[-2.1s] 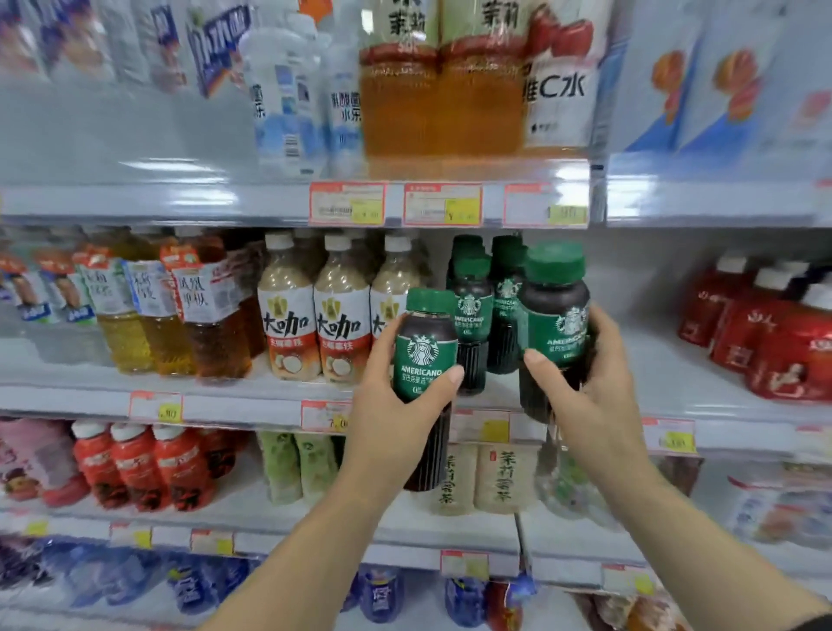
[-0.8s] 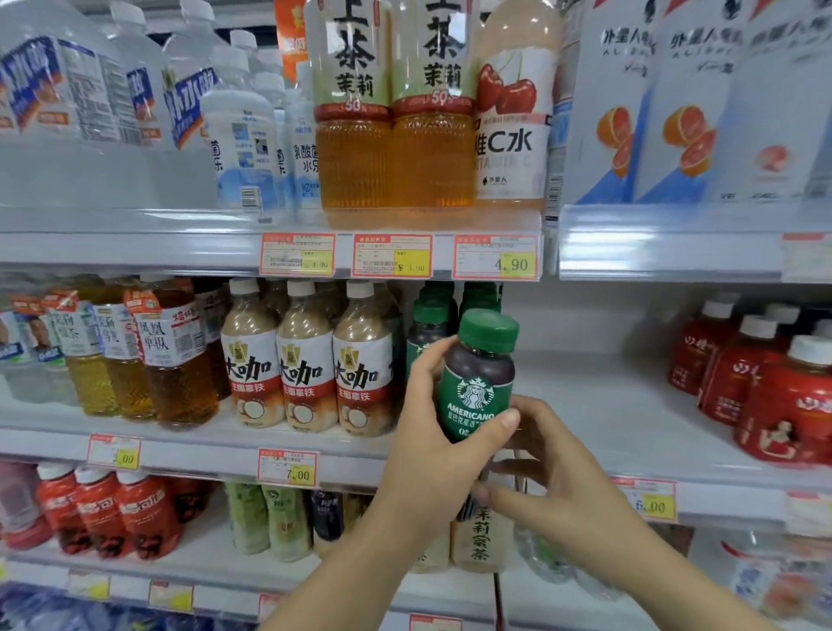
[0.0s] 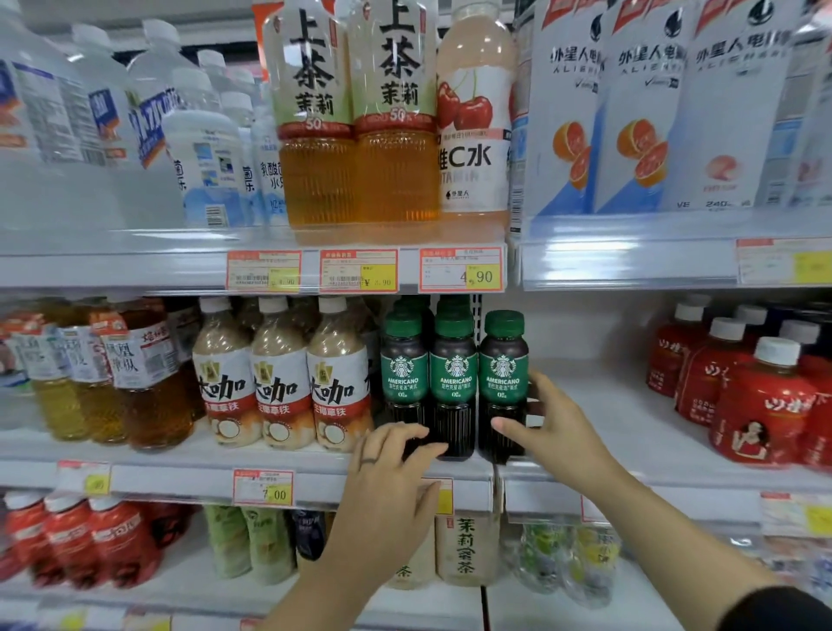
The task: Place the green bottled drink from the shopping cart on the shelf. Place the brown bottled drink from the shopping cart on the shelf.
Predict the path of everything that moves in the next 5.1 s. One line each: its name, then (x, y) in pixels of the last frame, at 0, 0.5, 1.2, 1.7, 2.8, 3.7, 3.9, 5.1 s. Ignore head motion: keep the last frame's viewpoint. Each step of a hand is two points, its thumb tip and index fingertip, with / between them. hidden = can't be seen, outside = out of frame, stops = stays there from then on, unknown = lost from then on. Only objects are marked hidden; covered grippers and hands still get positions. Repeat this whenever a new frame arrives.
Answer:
brown MDOY coffee bottle: hidden hidden outside outside outside outside outside (585, 358)
brown MDOY coffee bottle: hidden hidden outside outside outside outside outside (672, 366)
left hand: (436, 481)/(443, 448) (409, 525)/(427, 485) outside outside outside outside outside (617, 354)/(570, 333)
right hand: (492, 419)/(504, 369) (487, 484)/(495, 431) outside outside outside outside outside (638, 339)/(647, 331)

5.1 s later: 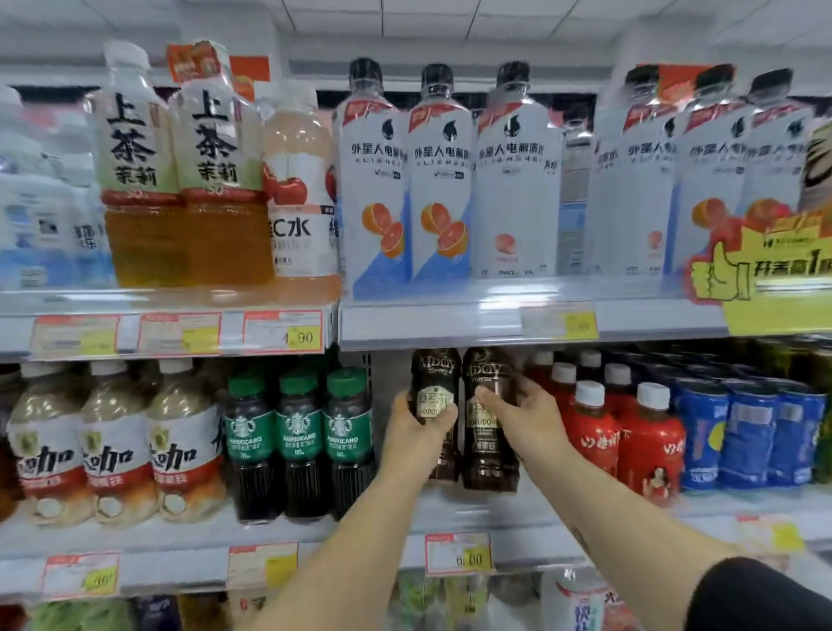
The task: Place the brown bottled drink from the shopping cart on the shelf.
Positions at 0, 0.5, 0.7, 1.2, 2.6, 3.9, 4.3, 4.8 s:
brown MDOY coffee bottle: (435, 406) (434, 406) (432, 410) (422, 397) (425, 374) hidden hidden hidden
brown MDOY coffee bottle: (490, 414) (479, 402) (477, 402) (475, 390) (460, 372) hidden hidden hidden
left hand: (455, 402)/(423, 382) (451, 416)/(411, 381) (447, 426)/(407, 385) (441, 420)/(406, 392) (436, 392)/(407, 384) outside outside outside
right hand: (472, 388)/(484, 379) (467, 396)/(491, 360) (464, 433)/(484, 382) (472, 422)/(483, 401) (458, 398)/(465, 385) outside outside outside

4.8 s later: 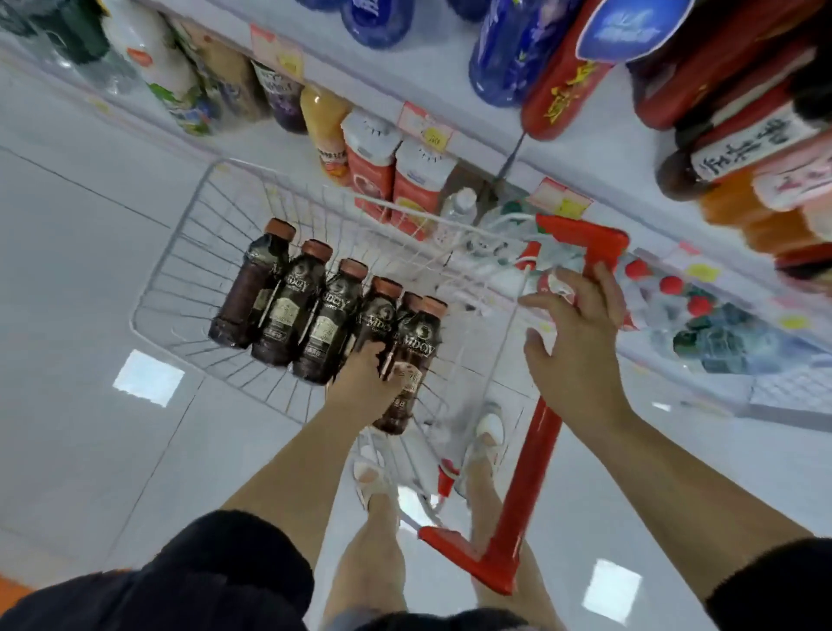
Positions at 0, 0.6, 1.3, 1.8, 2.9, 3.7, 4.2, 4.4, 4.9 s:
wire shopping cart with red handle: (364, 325) (374, 334) (400, 341) stops
brown MDOY coffee bottle: (410, 364) (456, 348) (497, 278) (372, 293) hidden hidden hidden hidden hidden
brown MDOY coffee bottle: (252, 284) (252, 284) (252, 284) (274, 287) hidden hidden hidden hidden hidden
left hand: (408, 373)/(383, 342) (480, 356)/(456, 317) (356, 292)/(354, 261) (285, 316)/(272, 296) unknown
right hand: (531, 331)/(519, 303) (564, 336)/(561, 306) (497, 237)/(501, 220) (373, 272)/(394, 264) unknown

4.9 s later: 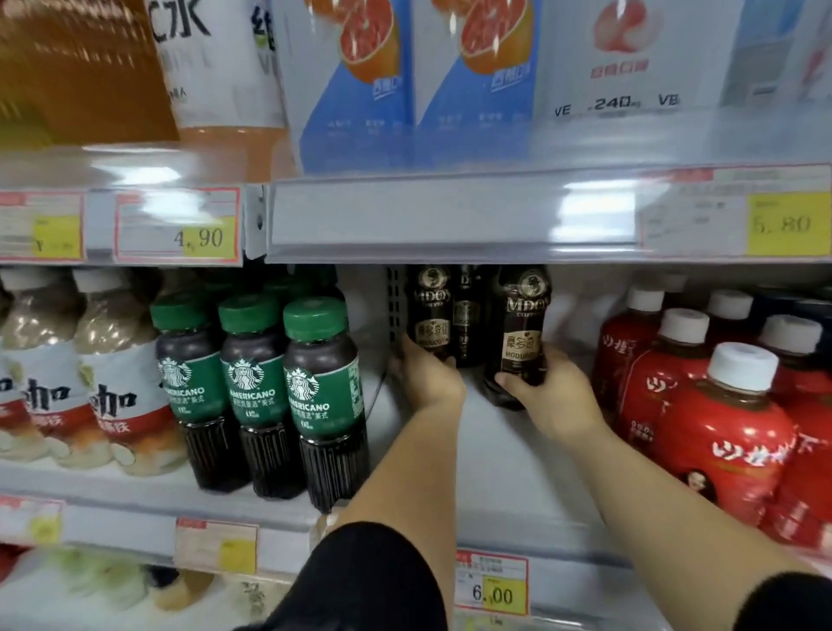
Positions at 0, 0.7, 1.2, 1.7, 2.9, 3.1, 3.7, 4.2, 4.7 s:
brown MDOY coffee bottle: (517, 334) (516, 330) (499, 332) (410, 312) hidden hidden hidden hidden hidden
brown MDOY coffee bottle: (430, 319) (416, 300) (410, 311) hidden hidden hidden hidden hidden hidden
left hand: (445, 356)/(402, 329) (426, 339)/(400, 320) (480, 417)/(486, 383) (404, 527)/(438, 505) outside outside outside outside outside
right hand: (499, 373)/(519, 342) (496, 371)/(516, 344) (483, 388)/(500, 353) (400, 376)/(429, 335) outside outside outside outside outside

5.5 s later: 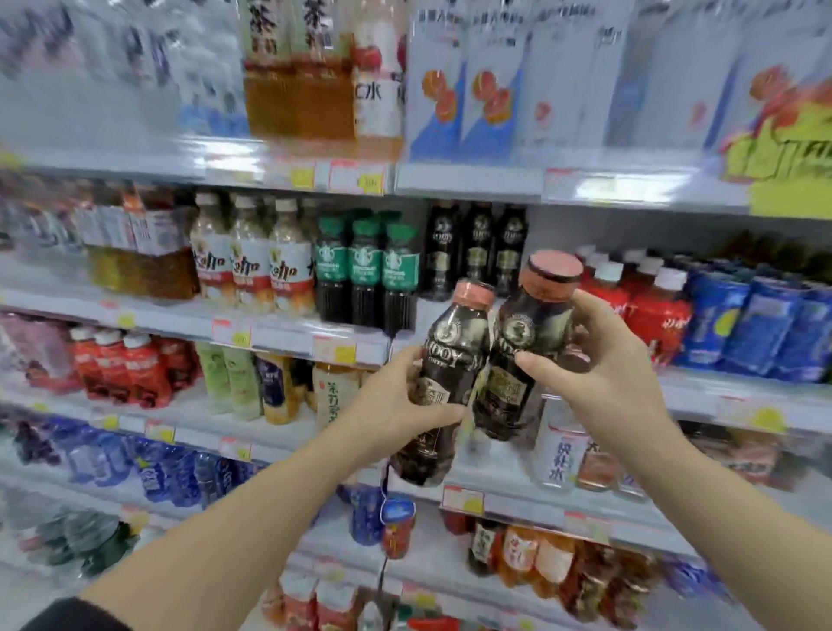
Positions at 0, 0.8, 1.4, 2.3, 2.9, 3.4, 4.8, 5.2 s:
brown MDOY coffee bottle: (445, 384) (399, 297) (394, 283) (416, 282) (484, 288) (507, 269) (507, 252) (507, 252)
brown MDOY coffee bottle: (525, 346) (475, 268) (480, 264) (465, 249) stops
left hand: (470, 405)/(443, 348) (420, 324)/(393, 278) (412, 308)/(390, 271) (433, 305)/(418, 273) (479, 289)/(480, 283) (450, 339)/(464, 332) (432, 355)/(447, 346) (338, 582)/(349, 573)
right hand: (512, 358)/(542, 292) (463, 266)/(482, 222) (468, 296)/(497, 278) (466, 276)/(472, 268) (481, 304)/(476, 298) (497, 296)/(512, 272) (477, 357)/(468, 352) (411, 612)/(403, 601)

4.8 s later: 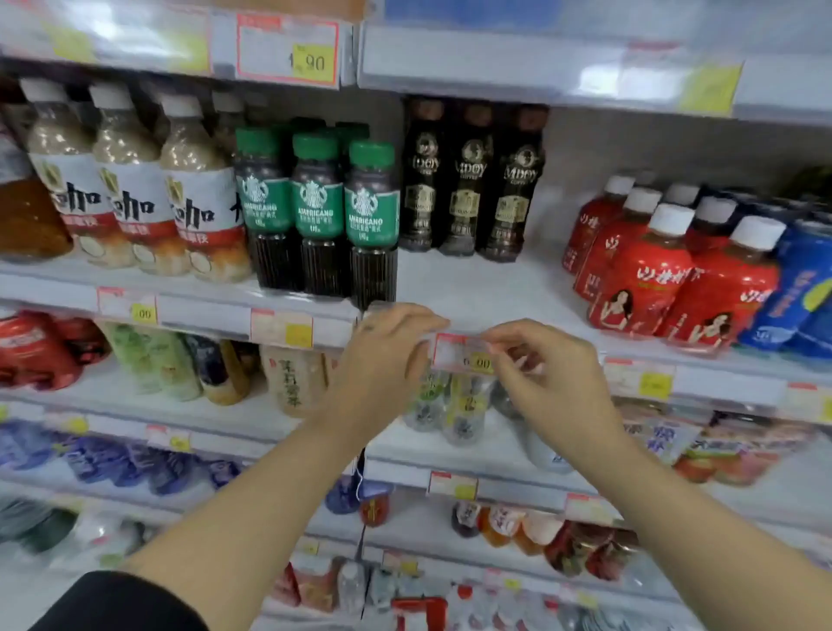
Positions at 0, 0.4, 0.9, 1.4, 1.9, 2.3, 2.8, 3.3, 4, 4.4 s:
brown MDOY coffee bottle: hidden outside outside outside outside outside outside (394, 474) (301, 249) (333, 230)
brown MDOY coffee bottle: hidden outside outside outside outside outside outside (566, 560) (455, 200) (443, 203)
left hand: (423, 340)/(442, 324) (307, 608)/(320, 593) outside outside outside outside outside/(275, 619) (439, 506)/(378, 411) (336, 290)/(290, 216) (355, 270)/(321, 204)
right hand: (489, 348)/(477, 339) outside/(387, 621) outside outside outside outside outside/(359, 583) (482, 469)/(522, 348) (431, 209)/(481, 156) (428, 276)/(440, 233)

